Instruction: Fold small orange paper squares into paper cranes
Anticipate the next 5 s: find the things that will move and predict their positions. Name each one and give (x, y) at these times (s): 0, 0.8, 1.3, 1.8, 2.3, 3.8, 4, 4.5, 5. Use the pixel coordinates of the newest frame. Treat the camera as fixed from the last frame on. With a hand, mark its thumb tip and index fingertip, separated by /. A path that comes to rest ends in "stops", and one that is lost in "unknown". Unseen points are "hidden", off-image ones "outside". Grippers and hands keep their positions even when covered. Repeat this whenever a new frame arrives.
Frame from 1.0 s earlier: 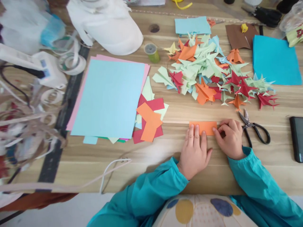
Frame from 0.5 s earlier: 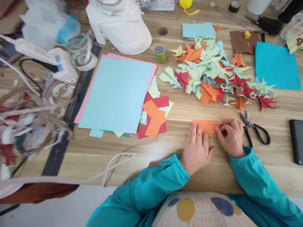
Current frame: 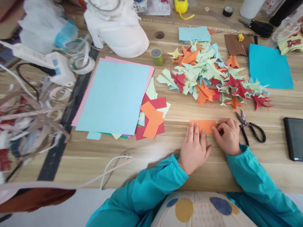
small orange paper square: (203, 127) (203, 126) (203, 127) (203, 129) (203, 131) hidden (203, 134) (204, 132) (203, 135)
left hand: (211, 147)/(204, 130) (212, 149)/(206, 130) (209, 150)/(205, 131) (193, 140)/(198, 134) (190, 138)/(194, 136) (202, 140)/(201, 137) (199, 140)/(199, 138) (197, 133)/(198, 132) (201, 134)/(200, 132)
right hand: (213, 127)/(218, 133) (209, 138)/(205, 134) (208, 138)/(206, 136) (212, 138)/(208, 138) (220, 137)/(218, 142) (207, 139)/(202, 138) (209, 138)/(206, 138) (215, 134)/(216, 124) (216, 132)/(214, 123)

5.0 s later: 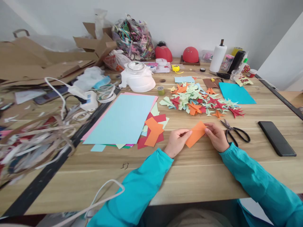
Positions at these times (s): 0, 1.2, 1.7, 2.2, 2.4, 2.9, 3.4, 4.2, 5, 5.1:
small orange paper square: (196, 134) (197, 142) (189, 133) (197, 146) (200, 137) (194, 133) (196, 135) (197, 137) (197, 133) (195, 134)
left hand: (193, 132)/(193, 133) (196, 134)/(192, 142) (185, 126)/(176, 134) (195, 133)/(186, 141) (186, 127)/(186, 126) (193, 136)/(197, 134) (197, 135)/(198, 129) (198, 138)/(198, 136) (197, 141)/(199, 128) (197, 137)/(197, 128)
right hand: (204, 129)/(203, 125) (203, 132)/(203, 138) (210, 125)/(207, 130) (199, 139)/(199, 142) (203, 130)/(202, 134) (208, 127)/(202, 132) (200, 139)/(198, 137) (201, 136)/(201, 136) (202, 134)/(201, 135) (201, 137)/(199, 138)

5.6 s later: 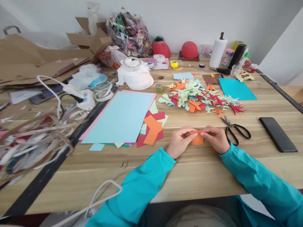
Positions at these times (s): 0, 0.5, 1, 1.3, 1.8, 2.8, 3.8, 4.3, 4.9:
left hand: (198, 134)/(198, 132) (197, 135)/(197, 135) (197, 134)/(197, 135) (197, 134)/(197, 135) (197, 135)/(198, 135) (197, 134)/(198, 136) (198, 136)/(199, 139) (197, 137)/(199, 139) (198, 135)/(194, 136)

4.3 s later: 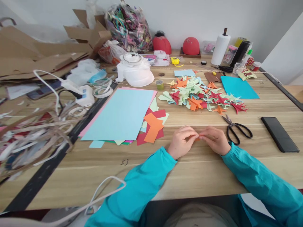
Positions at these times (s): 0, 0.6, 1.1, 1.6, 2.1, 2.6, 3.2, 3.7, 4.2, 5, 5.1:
left hand: (199, 135)/(200, 138) (200, 133)/(195, 135) (199, 133)/(197, 131) (199, 133)/(199, 135) (199, 133)/(199, 135) (199, 133)/(200, 135) (200, 133)/(193, 139) (199, 133)/(191, 140) (197, 131)/(189, 140) (198, 133)/(196, 138) (198, 133)/(193, 140)
right hand: (200, 137)/(198, 137) (201, 135)/(199, 137) (201, 135)/(201, 136) (201, 135)/(202, 135) (201, 136)/(201, 133) (201, 136)/(202, 135) (200, 135)/(201, 136) (201, 133)/(202, 134) (204, 131)/(205, 132) (200, 136)/(201, 137) (199, 137)/(200, 138)

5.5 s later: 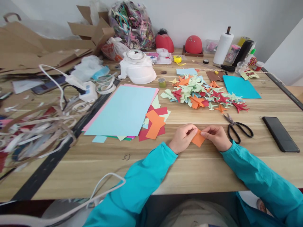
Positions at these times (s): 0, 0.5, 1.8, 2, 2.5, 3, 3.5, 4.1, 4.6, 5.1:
small orange paper square: (198, 139) (201, 143) (197, 134) (195, 136) (196, 136) (191, 131) (196, 135) (201, 142) (205, 138) (205, 135)
left hand: (198, 129)/(197, 134) (201, 134)/(196, 141) (198, 128)/(196, 132) (200, 130)/(196, 135) (201, 129)/(197, 135) (194, 123)/(191, 130) (198, 127)/(195, 131) (200, 134)/(198, 140) (199, 134)/(198, 141) (202, 133)/(199, 133)
right hand: (201, 133)/(202, 135) (202, 132)/(205, 139) (202, 131)/(202, 137) (200, 134)/(201, 141) (202, 136)/(204, 143) (200, 133)/(201, 138) (202, 131)/(203, 136) (201, 133)/(202, 137) (206, 128)/(207, 132) (209, 124)/(209, 129)

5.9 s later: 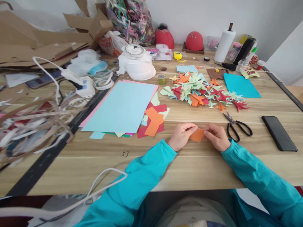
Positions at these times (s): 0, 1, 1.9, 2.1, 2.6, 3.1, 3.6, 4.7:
small orange paper square: (197, 135) (199, 124) (199, 124) (196, 125) (199, 124) (201, 124) (196, 121) (198, 120)
left hand: (198, 127)/(199, 132) (198, 126)/(195, 112) (199, 127)/(192, 129) (200, 128)/(189, 128) (201, 129)/(192, 129) (198, 124)/(192, 127) (194, 122)/(186, 111) (197, 129)/(199, 122)
right hand: (203, 132)/(204, 136) (203, 127)/(204, 129) (204, 128)/(200, 126) (204, 129)/(200, 127) (205, 127)/(203, 123) (205, 129)/(202, 124) (201, 133)/(199, 129) (201, 131)/(200, 128)

